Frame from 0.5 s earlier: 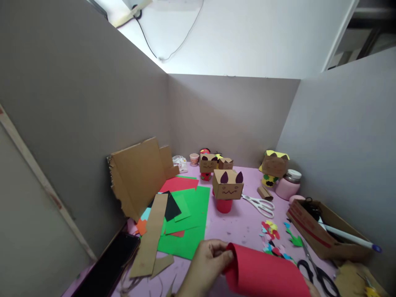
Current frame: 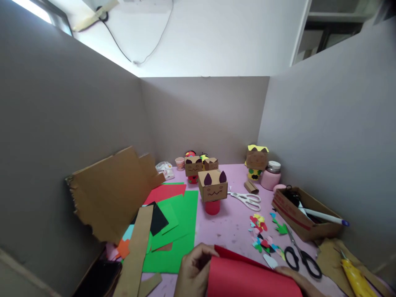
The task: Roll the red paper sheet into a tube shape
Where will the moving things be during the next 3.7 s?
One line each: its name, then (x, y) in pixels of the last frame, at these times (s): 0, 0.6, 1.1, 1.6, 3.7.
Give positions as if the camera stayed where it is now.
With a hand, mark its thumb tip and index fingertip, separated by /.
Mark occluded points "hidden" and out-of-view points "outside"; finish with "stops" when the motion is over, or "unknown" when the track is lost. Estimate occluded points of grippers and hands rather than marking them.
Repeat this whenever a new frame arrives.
red paper sheet: (252, 277) (244, 265) (240, 267) (237, 282) (255, 286)
left hand: (219, 264)/(218, 263) (223, 258)/(216, 241) (231, 260)/(235, 256) (218, 264)/(227, 264) unknown

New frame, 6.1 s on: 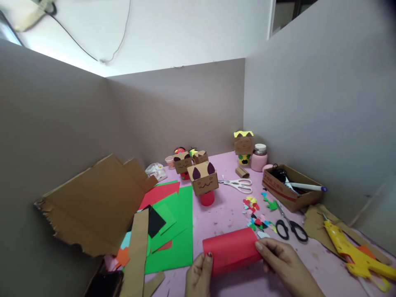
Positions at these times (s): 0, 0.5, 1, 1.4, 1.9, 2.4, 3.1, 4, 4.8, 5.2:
red paper sheet: (231, 251) (228, 245) (232, 249) (226, 246) (240, 278) outside outside stops
right hand: (254, 241)/(258, 261) (253, 243)/(251, 257) (254, 243)/(258, 260) (257, 238)/(253, 259) (261, 247)/(252, 239) (250, 253)/(248, 233) (237, 271)/(232, 243) stops

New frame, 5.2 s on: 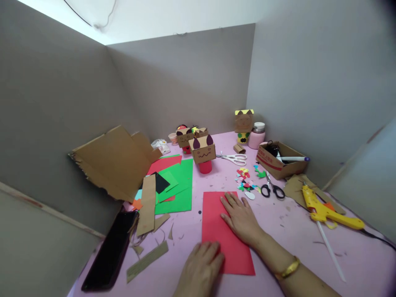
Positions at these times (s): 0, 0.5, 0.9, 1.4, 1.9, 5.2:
left hand: (209, 266)/(222, 252) (224, 281)/(230, 256) (229, 296)/(229, 260) (229, 294)/(228, 260) (222, 276)/(236, 267) (248, 216)/(242, 197)
right hand: (223, 214)/(221, 198) (216, 277)/(212, 249) (242, 286)/(233, 262) (247, 288)/(237, 263) (255, 287)/(242, 262) unknown

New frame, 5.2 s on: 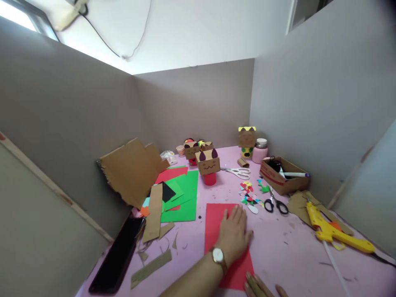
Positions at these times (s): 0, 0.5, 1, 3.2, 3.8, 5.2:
red paper sheet: (226, 244) (226, 244) (226, 244) (226, 244) (226, 244) (218, 211)
left hand: (251, 228)/(246, 209) (241, 273)/(242, 240) (215, 277)/(225, 254) unknown

